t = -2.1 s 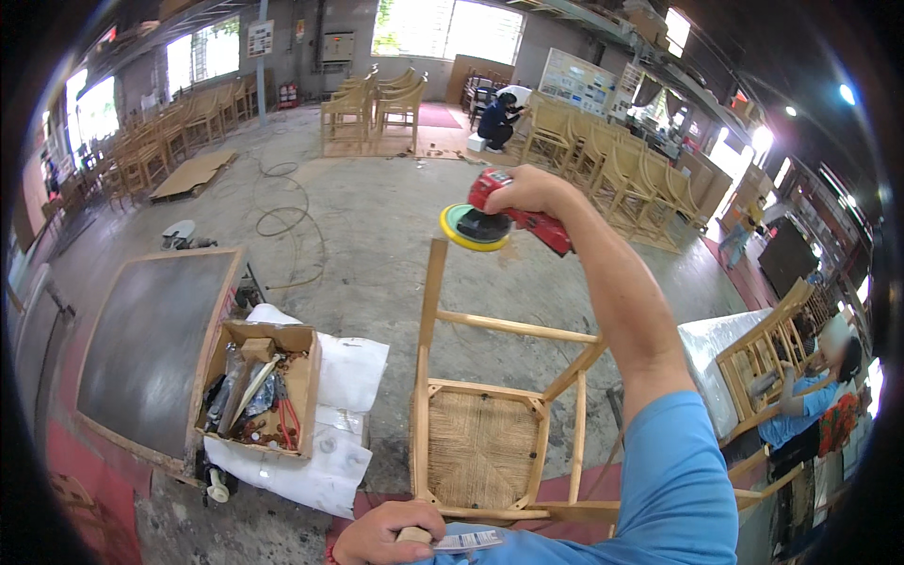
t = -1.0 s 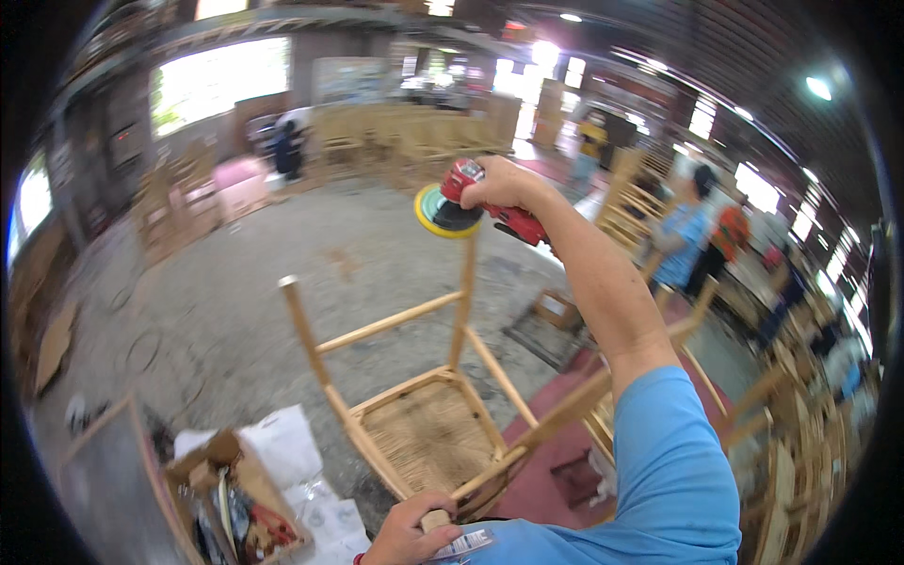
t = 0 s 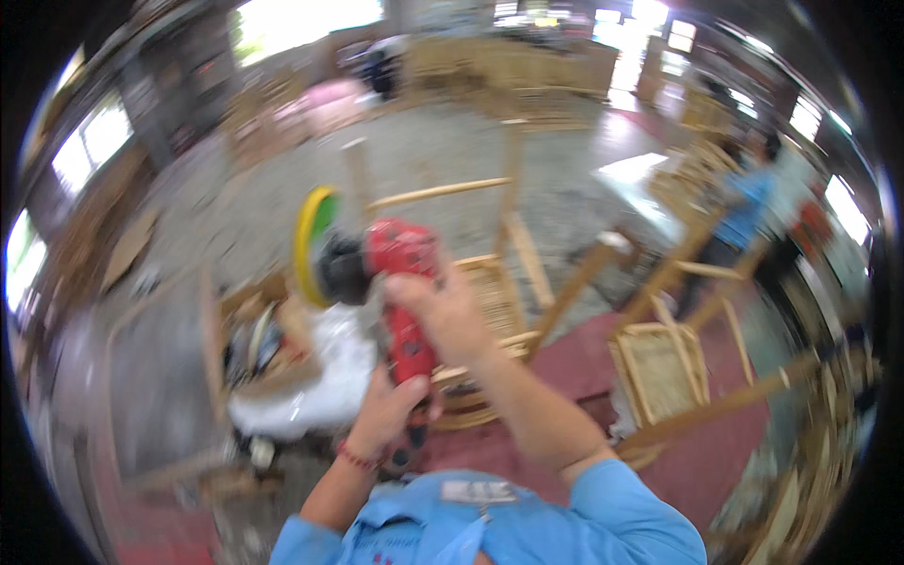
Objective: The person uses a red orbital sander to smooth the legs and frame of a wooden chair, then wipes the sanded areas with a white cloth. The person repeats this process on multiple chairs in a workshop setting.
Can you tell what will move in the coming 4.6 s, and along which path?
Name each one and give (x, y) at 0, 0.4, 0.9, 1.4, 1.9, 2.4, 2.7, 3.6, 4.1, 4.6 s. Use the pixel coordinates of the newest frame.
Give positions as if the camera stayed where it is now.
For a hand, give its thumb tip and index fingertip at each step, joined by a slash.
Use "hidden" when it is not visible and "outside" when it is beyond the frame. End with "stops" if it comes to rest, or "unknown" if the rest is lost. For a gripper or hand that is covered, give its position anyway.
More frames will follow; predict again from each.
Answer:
red orbital sander: (395, 290) (264, 316) (287, 315) stops
white rolled-cloth applicator tool: (261, 452) (261, 452) (261, 450) (260, 448) (260, 447) (252, 450) (240, 376) (396, 249) (422, 252) (432, 239)
left hand: (423, 375)/(425, 357) (290, 343)/(289, 346) (302, 327)/(295, 321) (237, 370)/(237, 367) (269, 449)/(250, 452) (260, 452)/(252, 454) (246, 397)/(236, 383) (443, 309)/(427, 296) stops
right hand: (394, 282)/(396, 249) (396, 411)/(399, 398) (516, 486)/(522, 489) (503, 442)/(504, 442) (512, 435)/(512, 436) (498, 443)/(499, 443) (378, 405)/(365, 371) (391, 273)/(400, 246) (407, 279)/(417, 256) (408, 275)/(417, 251)

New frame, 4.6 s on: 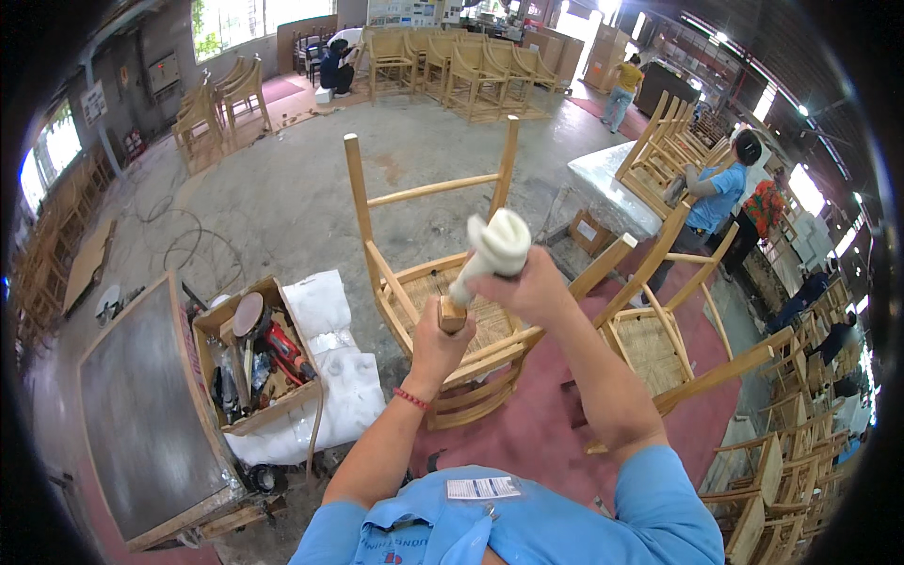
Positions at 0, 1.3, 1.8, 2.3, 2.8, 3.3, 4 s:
white rolled-cloth applicator tool: (493, 251) (630, 269) (686, 225) (635, 203) (646, 221) (639, 195) (517, 97)
left hand: (473, 318)/(453, 307) (438, 315)/(430, 307) (432, 320)/(423, 317) (443, 324)/(433, 320) (450, 328)/(439, 320) (460, 341)/(447, 324) (459, 333)/(455, 337)
right hand: (464, 291)/(467, 262) (607, 267)/(608, 259) (663, 229)/(666, 219) (625, 219)/(631, 208) (634, 229)/(640, 218) (614, 197)/(623, 188) (509, 110)/(516, 107)

